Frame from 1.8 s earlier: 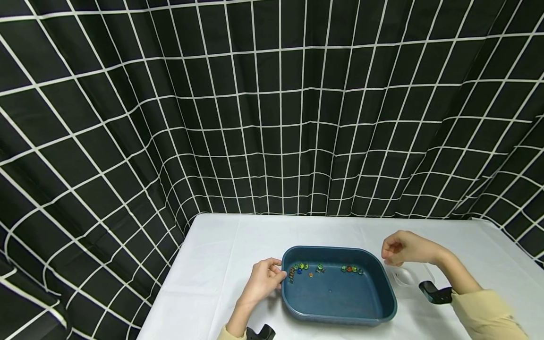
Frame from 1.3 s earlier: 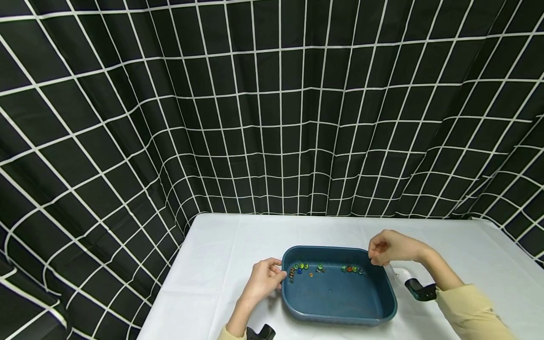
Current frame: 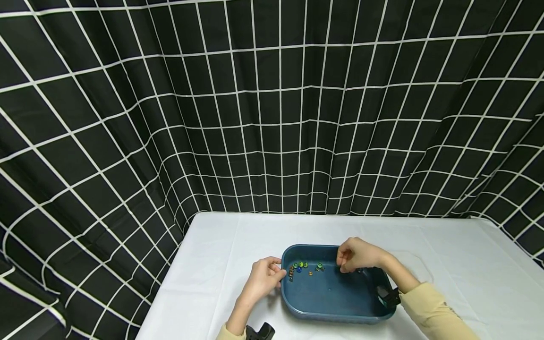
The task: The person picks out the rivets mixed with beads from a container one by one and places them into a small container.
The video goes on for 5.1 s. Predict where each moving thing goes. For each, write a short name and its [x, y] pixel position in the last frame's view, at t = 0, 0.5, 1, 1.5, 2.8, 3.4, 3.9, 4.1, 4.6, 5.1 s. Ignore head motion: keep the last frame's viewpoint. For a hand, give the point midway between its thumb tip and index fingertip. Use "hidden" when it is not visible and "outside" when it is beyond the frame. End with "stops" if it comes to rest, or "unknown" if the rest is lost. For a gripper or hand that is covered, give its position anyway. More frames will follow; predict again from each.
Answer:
right hand: [346, 269] [339, 270] [335, 270] [332, 271] [327, 274] stops

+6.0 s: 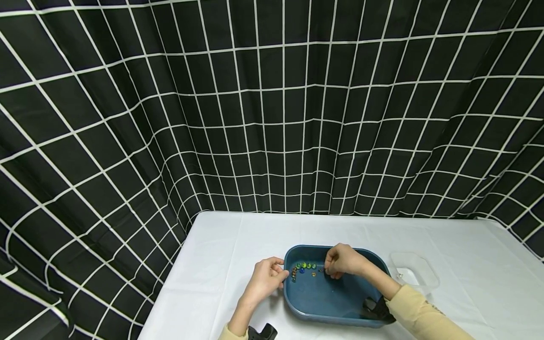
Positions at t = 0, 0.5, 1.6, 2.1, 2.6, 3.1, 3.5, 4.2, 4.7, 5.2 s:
small metal rivet: [326, 272] [333, 270] [356, 262] [367, 259] [382, 259] [396, 260] [403, 263] hidden hidden hidden
right hand: [332, 271] [338, 268] [361, 261] [373, 259] [388, 258] [402, 260] [409, 262] [412, 264] [409, 261] [398, 258]

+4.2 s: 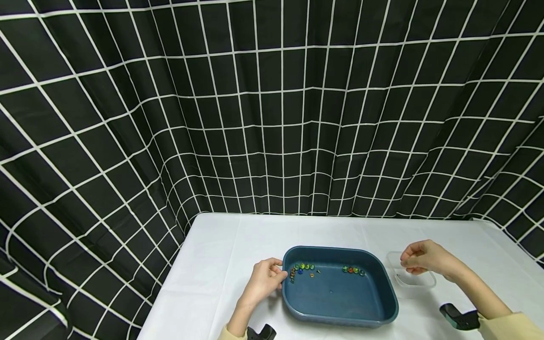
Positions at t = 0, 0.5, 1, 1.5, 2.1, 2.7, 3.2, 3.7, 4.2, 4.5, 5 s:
right hand: [409, 264] [406, 261] [395, 258] [378, 255] [367, 254] [353, 257] [343, 259] [338, 263] [332, 269] [330, 270] [328, 271]

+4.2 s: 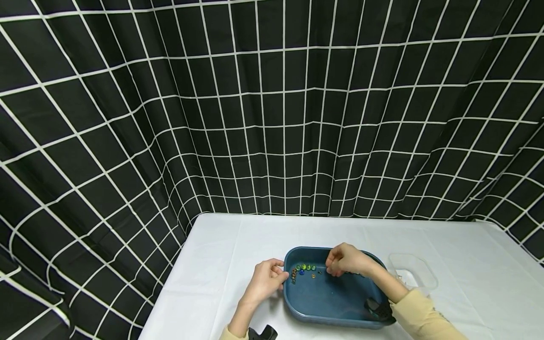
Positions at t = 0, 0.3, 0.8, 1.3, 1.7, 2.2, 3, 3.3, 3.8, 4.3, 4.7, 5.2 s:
right hand: [334, 269] [331, 271] [330, 272] [327, 273] [326, 274] [325, 275] [325, 277] [326, 278] [326, 279] [327, 279] [328, 278] [331, 278]

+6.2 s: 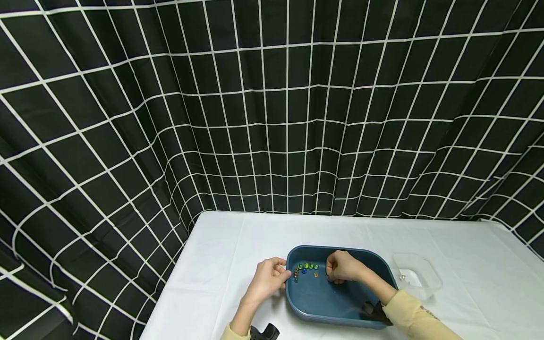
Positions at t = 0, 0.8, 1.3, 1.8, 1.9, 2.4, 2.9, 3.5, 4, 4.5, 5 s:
small metal rivet: [327, 276] [330, 271] [337, 266] [349, 263] [353, 263] [365, 261] [380, 260] [394, 261] [399, 264] [402, 265] hidden
right hand: [334, 278] [336, 271] [343, 265] [355, 262] [358, 262] [371, 260] [387, 260] [402, 261] [408, 264] stops

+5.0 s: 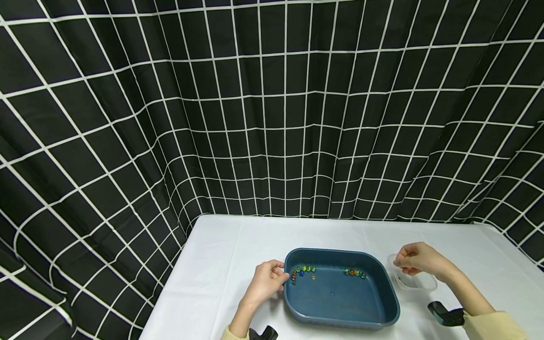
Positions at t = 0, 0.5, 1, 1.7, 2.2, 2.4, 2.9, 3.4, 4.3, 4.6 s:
right hand: [403, 264] [393, 261] [379, 256] [358, 258] [347, 259] [342, 260] [332, 265] [328, 270] [321, 277] [320, 277]

